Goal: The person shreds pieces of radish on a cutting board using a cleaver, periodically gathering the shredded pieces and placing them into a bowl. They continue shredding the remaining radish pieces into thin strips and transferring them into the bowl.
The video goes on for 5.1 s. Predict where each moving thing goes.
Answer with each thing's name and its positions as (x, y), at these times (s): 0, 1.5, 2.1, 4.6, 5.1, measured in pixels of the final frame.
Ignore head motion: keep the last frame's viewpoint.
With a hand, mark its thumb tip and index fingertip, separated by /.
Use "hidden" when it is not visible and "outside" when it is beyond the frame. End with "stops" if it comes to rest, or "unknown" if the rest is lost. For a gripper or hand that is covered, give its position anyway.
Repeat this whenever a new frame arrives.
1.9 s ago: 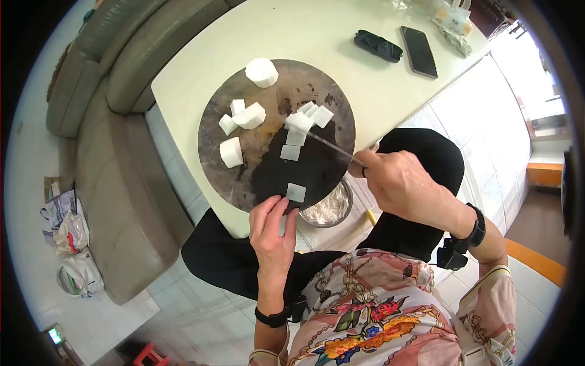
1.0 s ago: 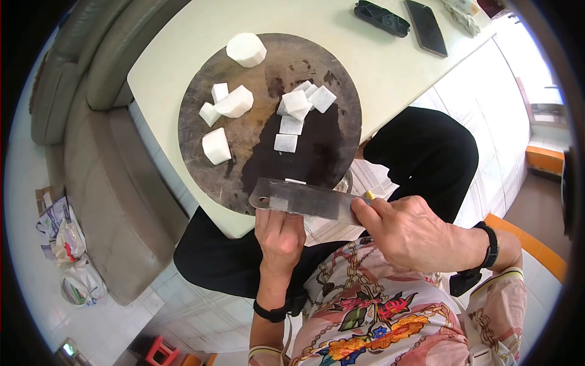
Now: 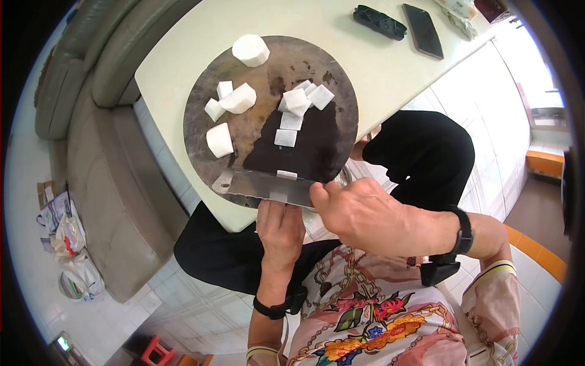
steel cleaver with black handle: (270, 188) (268, 192) (270, 199) hidden (313, 149)
left hand: (295, 200)/(296, 190) (302, 209)/(299, 193) (299, 212)/(299, 196) unknown

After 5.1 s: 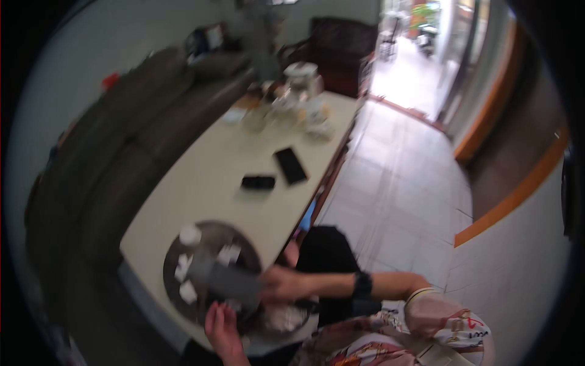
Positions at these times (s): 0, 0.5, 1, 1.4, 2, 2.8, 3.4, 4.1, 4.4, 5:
steel cleaver with black handle: (229, 281) (255, 214) (262, 216) (275, 213) (277, 205) (275, 206) (240, 293) (239, 297) (238, 296) (228, 297)
square white radish slice: hidden (234, 303) (245, 305) (270, 309) hidden hidden hidden hidden hidden hidden
small stack of thin radish slices: (223, 278) (223, 278) (223, 278) (223, 278) (226, 274) (239, 297) (239, 293) (239, 289) stops
left hand: (216, 309)/(213, 300) (233, 310)/(228, 296) (244, 310)/(241, 304) (271, 313)/(268, 307) (232, 279)/(224, 266) (242, 297)/(230, 288) (244, 307)/(239, 299) (246, 302)/(238, 293) (246, 302)/(238, 293) (243, 307)/(240, 298)
right hand: (260, 294)/(264, 297) (268, 226)/(275, 232) (276, 228)/(277, 232) (286, 223)/(289, 228) (290, 217)/(297, 226) (290, 220)/(295, 229) (289, 303)/(279, 295) (287, 306)/(270, 291) (285, 304)/(274, 294) (277, 307)/(267, 298)

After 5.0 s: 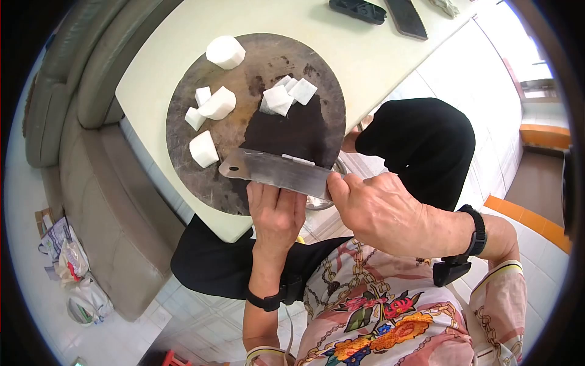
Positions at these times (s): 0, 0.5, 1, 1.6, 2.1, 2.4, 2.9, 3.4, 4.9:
steel cleaver with black handle: (279, 172) (274, 172) (272, 172) (261, 167) (269, 175) (270, 176) stops
left hand: (293, 188)/(295, 173) (294, 189)/(296, 174) (295, 187)/(295, 176) (292, 188)/(293, 178) (292, 190)/(293, 179) (292, 189)/(294, 178) (292, 189)/(294, 178) (293, 190)/(294, 180) (296, 193)/(291, 186)
right hand: (360, 211)/(353, 192) (353, 209)/(347, 191) (353, 205)/(342, 194) (344, 200)/(333, 188) (354, 207)/(342, 193) (350, 207)/(340, 196) (350, 211)/(341, 200) (354, 209)/(343, 198) (357, 210)/(342, 196)

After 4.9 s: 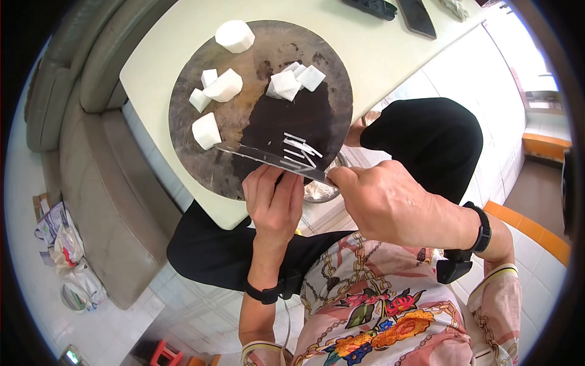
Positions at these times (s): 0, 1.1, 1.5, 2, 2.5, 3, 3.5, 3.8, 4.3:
steel cleaver with black handle: (276, 161) (263, 166) (254, 163) (253, 164) (255, 166) (253, 167) (254, 168) (266, 175) (266, 176)
left hand: (298, 178)/(294, 170) (290, 179)/(292, 167) (291, 179)/(293, 166) (290, 181)/(291, 170) (293, 181)/(292, 171) (296, 186)/(293, 173) (295, 187)/(292, 174) stops
right hand: (360, 197)/(345, 182) (350, 196)/(341, 189) (338, 194)/(329, 186) (337, 196)/(327, 187) (339, 198)/(330, 189) (336, 200)/(326, 188) (337, 199)/(328, 190) (348, 208)/(337, 198) (346, 210)/(338, 200)

